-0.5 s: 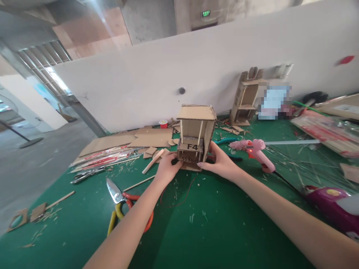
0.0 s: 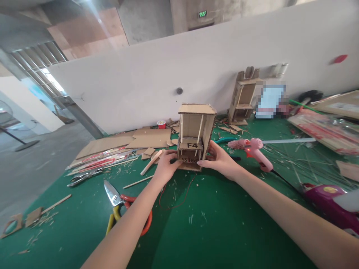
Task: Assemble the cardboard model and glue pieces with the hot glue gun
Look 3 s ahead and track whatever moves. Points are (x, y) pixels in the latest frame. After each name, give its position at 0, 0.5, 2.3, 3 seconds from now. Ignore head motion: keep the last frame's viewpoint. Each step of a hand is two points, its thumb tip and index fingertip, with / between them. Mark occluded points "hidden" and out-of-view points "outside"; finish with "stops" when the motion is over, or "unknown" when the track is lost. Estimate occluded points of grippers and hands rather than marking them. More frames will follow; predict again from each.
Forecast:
cardboard elevator model with wooden rods: (195, 137) (204, 133) (189, 153) (183, 134)
left hand: (182, 159)/(184, 160) (178, 152)/(182, 150) (162, 135)/(140, 110) (172, 154)/(161, 150)
right hand: (198, 162)/(198, 141) (205, 156)/(202, 143) (208, 140)/(203, 141) (193, 127)/(201, 122)

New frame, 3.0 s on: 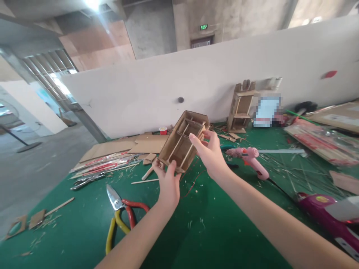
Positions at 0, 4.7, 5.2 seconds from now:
cardboard elevator model with wooden rods: (183, 142) (191, 159) (197, 161)
left hand: (173, 160)/(163, 156) (185, 133)/(174, 124) (199, 142)/(175, 124)
right hand: (193, 137)/(201, 132) (193, 130)/(194, 133) (197, 124)/(197, 131)

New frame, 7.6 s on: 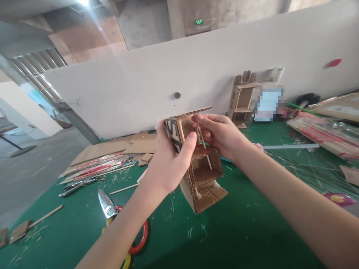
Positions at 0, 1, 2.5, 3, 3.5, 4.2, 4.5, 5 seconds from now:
cardboard elevator model with wooden rods: (197, 161) (199, 161) (200, 162) (187, 185) (198, 195) (195, 200) stops
left hand: (194, 136)/(177, 119) (196, 135)/(179, 121) (196, 135)/(174, 118) (171, 125)/(189, 135) (181, 137)/(181, 134) (178, 141)/(186, 134) (179, 141)/(186, 134) (182, 141)/(188, 133)
right hand: (196, 114)/(195, 125) (201, 116)/(198, 124) (195, 116)/(193, 125) (201, 121)/(197, 117) (194, 133)/(191, 134) (188, 136)/(183, 139) (189, 139)/(184, 140) (190, 137)/(191, 141)

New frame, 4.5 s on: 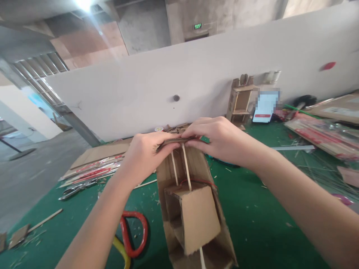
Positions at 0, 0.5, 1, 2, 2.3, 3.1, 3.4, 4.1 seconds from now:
right hand: (188, 141)/(183, 142) (188, 140)/(190, 143) (189, 140)/(192, 143) (187, 141)/(191, 144) (187, 140)/(190, 142) (189, 143)/(186, 145) stops

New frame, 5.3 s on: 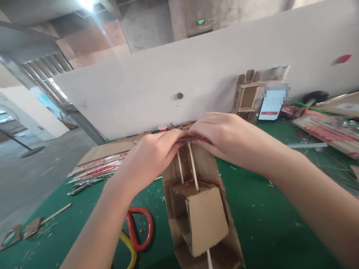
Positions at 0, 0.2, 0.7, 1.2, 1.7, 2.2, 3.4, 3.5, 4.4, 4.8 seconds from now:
cardboard elevator model with wooden rods: (200, 202) (199, 201) (199, 202) (199, 202) (199, 202) (190, 177) stops
left hand: (182, 145)/(189, 138) (181, 145)/(185, 138) (184, 141)/(185, 140) (181, 142)/(187, 138) (182, 144)/(188, 137) (171, 134)/(182, 127) (174, 139)/(183, 129) stops
right hand: (194, 140)/(191, 141) (195, 140)/(191, 144) (190, 138)/(192, 141) (193, 138)/(191, 140) (195, 138)/(195, 139) (195, 133)/(188, 136) (193, 132)/(186, 136) (194, 131)/(185, 135) (192, 133)/(185, 135) (190, 134)/(188, 137)

